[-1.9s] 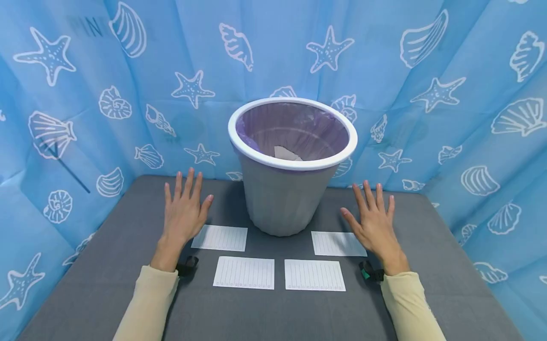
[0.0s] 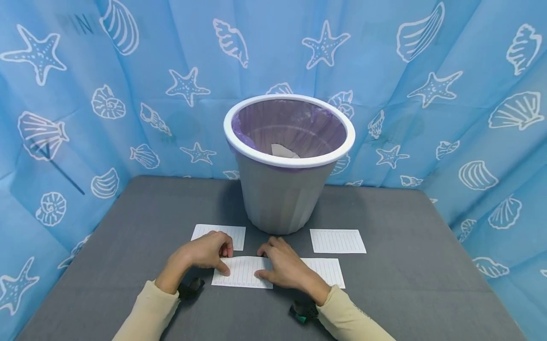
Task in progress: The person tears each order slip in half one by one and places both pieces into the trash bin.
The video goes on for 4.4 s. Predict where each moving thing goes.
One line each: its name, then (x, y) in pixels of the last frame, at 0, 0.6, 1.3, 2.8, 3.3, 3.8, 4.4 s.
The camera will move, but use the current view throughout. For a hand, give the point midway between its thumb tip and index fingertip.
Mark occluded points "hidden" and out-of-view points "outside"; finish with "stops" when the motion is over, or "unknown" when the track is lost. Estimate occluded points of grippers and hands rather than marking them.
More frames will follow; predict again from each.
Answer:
white lined order slip: (244, 272) (249, 253) (276, 218) (285, 227) (282, 229) (279, 226) (274, 219)
left hand: (235, 267) (249, 246) (270, 212) (288, 212) (286, 210) (283, 207) (277, 201)
right hand: (263, 265) (268, 249) (301, 210) (295, 213) (293, 213) (295, 212) (300, 213)

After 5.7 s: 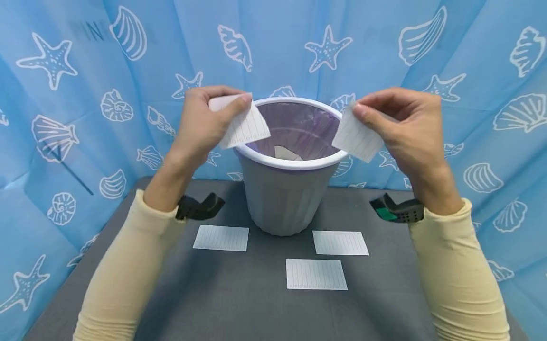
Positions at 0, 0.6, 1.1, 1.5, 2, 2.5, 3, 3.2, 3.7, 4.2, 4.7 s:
white lined order slip: (246, 124) (278, 99) hidden hidden hidden hidden hidden hidden hidden hidden hidden
white lined order slip: (316, 274) (316, 274) (316, 274) (316, 274) (316, 274) (316, 274) (316, 274) (316, 274) (314, 271) (312, 271) (301, 257)
left hand: (257, 99) (292, 77) (282, 97) (270, 133) (277, 197) (295, 228) (304, 250) (305, 260) (302, 268) (299, 266) (302, 247)
right hand: (361, 108) (328, 79) (328, 102) (355, 133) (350, 195) (333, 226) (326, 244) (324, 251) (322, 255) (322, 261) (314, 250)

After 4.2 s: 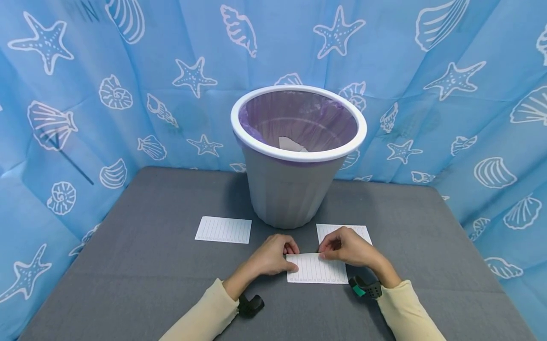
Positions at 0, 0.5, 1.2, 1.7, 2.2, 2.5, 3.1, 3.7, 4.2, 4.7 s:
white lined order slip: (316, 268) (306, 254) (285, 220) (285, 226) (282, 231) (281, 232) (280, 222) (260, 223) (258, 220) (249, 155)
left hand: (302, 261) (306, 242) (285, 211) (287, 214) (284, 215) (283, 215) (278, 208) (270, 203) (268, 200) (260, 129)
right hand: (326, 256) (318, 245) (296, 212) (292, 214) (290, 217) (290, 218) (301, 208) (322, 198) (332, 194) (361, 141)

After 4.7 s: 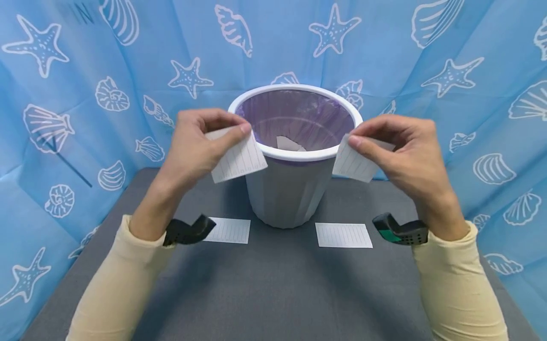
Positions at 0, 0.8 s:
left hand: (254, 129) (288, 61)
right hand: (356, 140) (329, 71)

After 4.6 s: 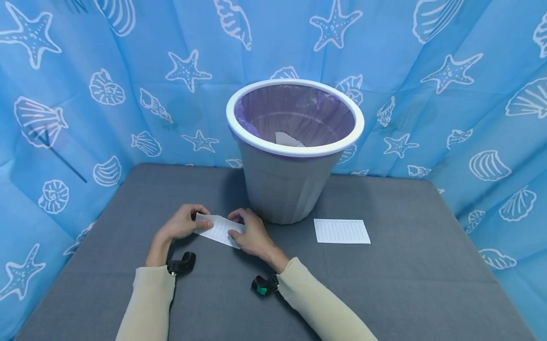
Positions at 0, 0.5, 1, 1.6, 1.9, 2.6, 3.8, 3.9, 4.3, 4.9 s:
white lined order slip: (219, 229) (232, 224) (273, 214) (285, 210) (286, 209) (280, 213) (273, 212) (272, 212) (257, 207) (243, 204)
left hand: (217, 223) (227, 217) (259, 209) (281, 201) (284, 201) (282, 201) (273, 194) (272, 194) (263, 187) (251, 182)
right hand: (234, 226) (247, 217) (288, 204) (300, 202) (297, 201) (290, 201) (288, 200) (289, 199) (294, 199) (304, 197)

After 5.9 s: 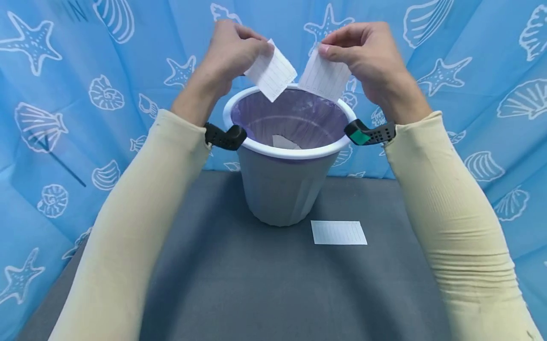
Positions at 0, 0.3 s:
right hand: (324, 52) (324, 67)

